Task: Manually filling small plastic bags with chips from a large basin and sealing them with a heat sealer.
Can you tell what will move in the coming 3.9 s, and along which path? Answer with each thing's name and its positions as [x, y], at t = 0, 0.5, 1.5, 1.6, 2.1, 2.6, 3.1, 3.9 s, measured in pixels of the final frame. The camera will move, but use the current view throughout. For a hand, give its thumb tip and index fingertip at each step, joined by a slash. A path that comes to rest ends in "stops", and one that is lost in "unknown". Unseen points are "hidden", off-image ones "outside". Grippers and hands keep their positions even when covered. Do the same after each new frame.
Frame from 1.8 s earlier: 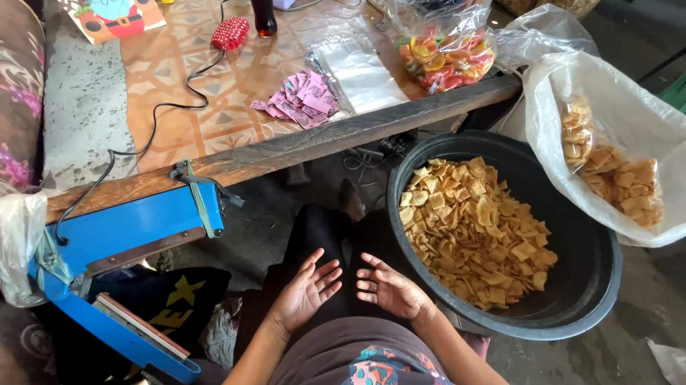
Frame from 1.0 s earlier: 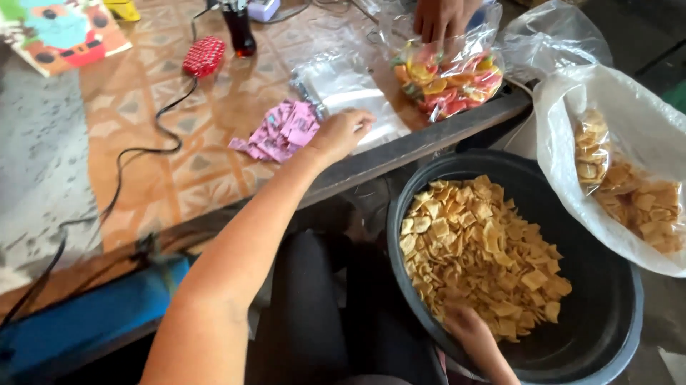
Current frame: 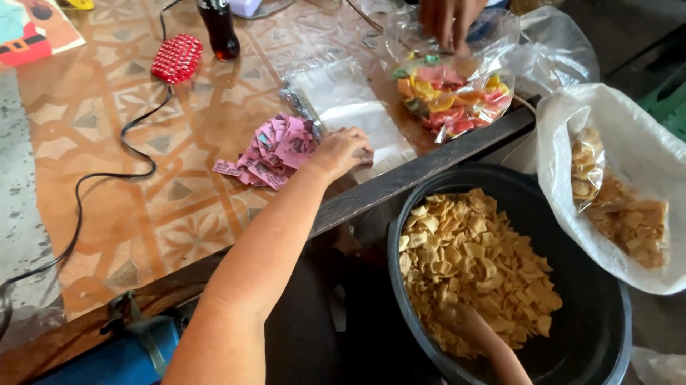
small clear plastic bag: [352, 115] [350, 121] [437, 337] [439, 354] [461, 376] [461, 380] outside [451, 308]
left hand: [368, 164]/[371, 154] [363, 156]/[360, 154] [406, 303]/[422, 308] [412, 325]/[421, 322] [424, 342]/[421, 339] [424, 329]/[434, 330] [421, 360]/[424, 357] [451, 333]/[444, 326]
right hand: [438, 322]/[445, 303] [436, 340]/[435, 317] [459, 310]/[460, 315] [449, 320]/[454, 327] [459, 326]/[459, 334] [465, 318]/[465, 323] [457, 324]/[462, 337] [460, 319]/[451, 315]

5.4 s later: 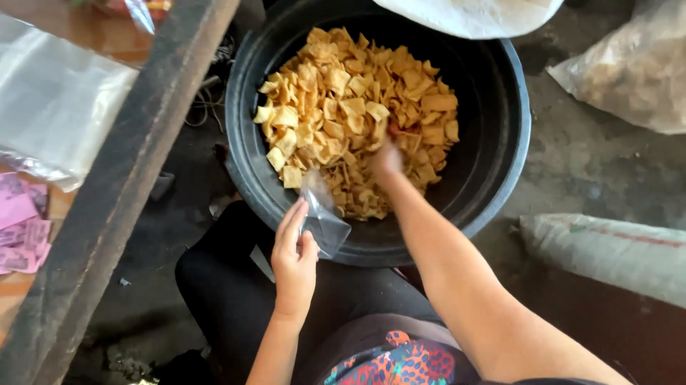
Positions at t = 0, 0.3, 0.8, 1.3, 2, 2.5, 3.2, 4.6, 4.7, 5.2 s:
small clear plastic bag: [322, 217] [303, 219] [284, 229] [296, 230] [285, 229] [284, 233] [296, 232] [276, 260] [271, 268] [267, 267]
red chip: [399, 128] [399, 128] [399, 128] [391, 124] [382, 133] [385, 158] [397, 172] hidden hidden hidden
left hand: [304, 233]/[304, 203] [286, 244]/[283, 216] [269, 257]/[259, 230] [283, 260]/[273, 233] [274, 258]/[263, 232] [270, 264]/[260, 238] [278, 262]/[269, 236] [265, 283]/[262, 263] [258, 288]/[255, 267] [252, 281]/[249, 261]
right hand: [362, 154]/[388, 135] [335, 183]/[344, 181] [410, 173]/[403, 167] [389, 134]/[405, 119] [387, 133]/[393, 117] [395, 161]/[386, 148] [393, 165]/[383, 158] unknown

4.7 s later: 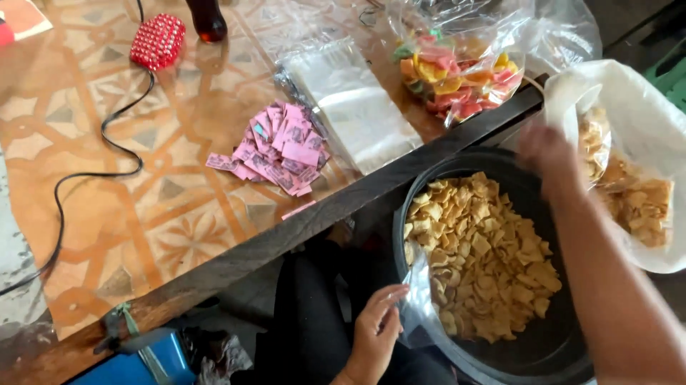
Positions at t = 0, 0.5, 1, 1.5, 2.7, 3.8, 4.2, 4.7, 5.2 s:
small clear plastic bag: [420, 299] [434, 296] [465, 255] [484, 242] [492, 282] [471, 233] [474, 256] [492, 262] [479, 229]
handful of yellow chips: hidden hidden hidden [556, 295] [529, 276] hidden hidden hidden hidden
handful of yellow chips: hidden hidden hidden hidden hidden hidden [535, 289] [522, 252] hidden
left hand: [395, 308]/[410, 291] [410, 298]/[426, 283] [450, 247]/[463, 227] [480, 268]/[487, 239] [496, 297]/[490, 253] [462, 245]/[469, 207] [468, 267]/[478, 237] [493, 281]/[498, 251] [466, 242]/[481, 217]
right hand: [530, 143]/[525, 146] [432, 289]/[435, 276] [436, 306]/[446, 278] [560, 315]/[551, 269] [543, 291]/[547, 255] [479, 312]/[456, 298] [526, 292]/[525, 267] [545, 263]/[541, 233] [431, 293]/[421, 289]

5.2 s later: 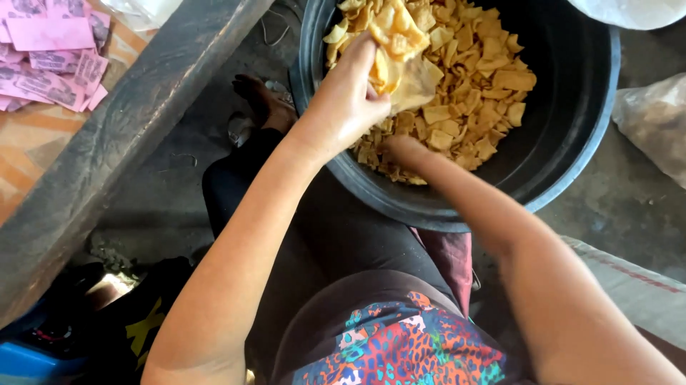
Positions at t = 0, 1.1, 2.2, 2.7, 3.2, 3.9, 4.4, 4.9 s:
small clear plastic bag: [397, 66] [388, 89] [373, 123] [372, 135] [390, 120] [411, 108] [433, 117] [408, 107]
left hand: [384, 93]/[397, 44] [379, 104]/[381, 36] [374, 140]/[363, 86] [363, 144]/[360, 88] [378, 135]/[380, 84] [401, 123]/[403, 69] [451, 133]/[442, 90] [394, 121]/[392, 56]
right hand: [390, 153]/[379, 152] [398, 129]/[398, 132] outside outside [409, 148]/[431, 121] [456, 105]/[461, 99] [488, 64]/[466, 50] [415, 141]/[403, 107]

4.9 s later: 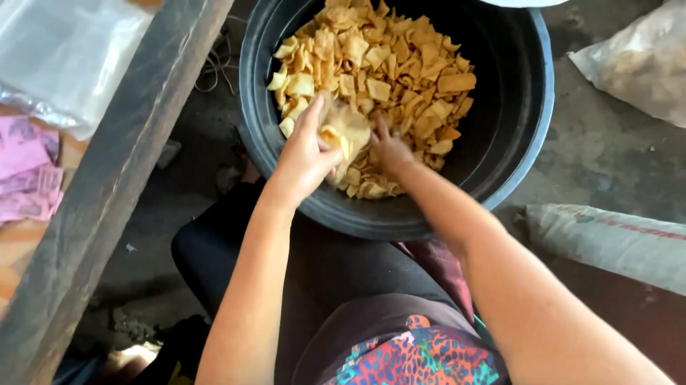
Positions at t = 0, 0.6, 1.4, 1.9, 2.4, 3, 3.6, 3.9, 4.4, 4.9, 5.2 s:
small clear plastic bag: [345, 135] [343, 149] [335, 151] [336, 166] [328, 155] [335, 149] [387, 125] [358, 139] [325, 148] [335, 148] [335, 148]
orange chip: hidden hidden [382, 40] outside outside hidden hidden hidden hidden hidden hidden
left hand: [335, 151]/[320, 95] [337, 164]/[321, 110] [332, 164]/[314, 112] [341, 189]/[315, 132] [332, 178]/[301, 122] [339, 173]/[322, 123] [386, 154]/[369, 100] [364, 160]/[340, 103] [318, 167]/[293, 119] [333, 167]/[314, 117] [335, 174]/[319, 119]
right hand: [383, 153]/[363, 126] [452, 139]/[452, 128] [405, 73]/[407, 61] unknown

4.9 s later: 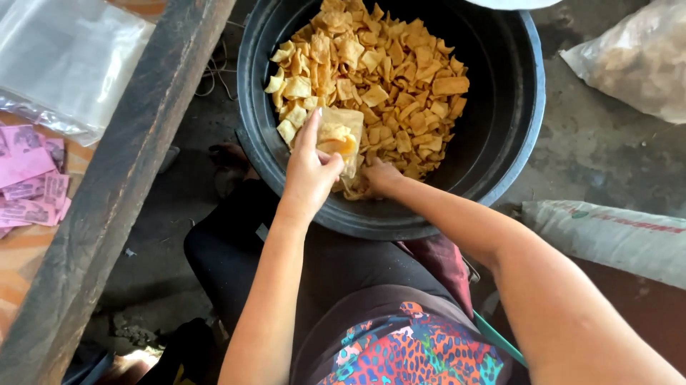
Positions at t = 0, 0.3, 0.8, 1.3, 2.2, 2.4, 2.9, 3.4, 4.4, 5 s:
small clear plastic bag: [339, 141] [338, 142] [378, 138] [371, 146] [321, 150] [333, 149] [343, 153] [320, 169] [289, 183] [287, 125]
handful of yellow chips: hidden [392, 176] [381, 119] [371, 141] hidden hidden hidden hidden hidden hidden
square yellow chip: hidden hidden hidden hidden [377, 158] [387, 155] [346, 148] hidden hidden hidden
left hand: [337, 160]/[318, 111] [339, 167]/[322, 114] [384, 161]/[362, 112] [383, 161]/[350, 111] [321, 171]/[295, 123] [333, 174]/[311, 121] [349, 177]/[328, 119] [286, 169]/[269, 112] [339, 234]/[304, 151] [321, 182]/[291, 126]
right hand: [364, 197]/[363, 180] [384, 191]/[384, 178] [409, 114]/[403, 109] [391, 125]/[382, 122] [379, 156]/[372, 146] [396, 151]/[376, 142] [352, 153]/[340, 125] [345, 152]/[343, 151] [289, 195]/[302, 176] [340, 54]/[344, 53]

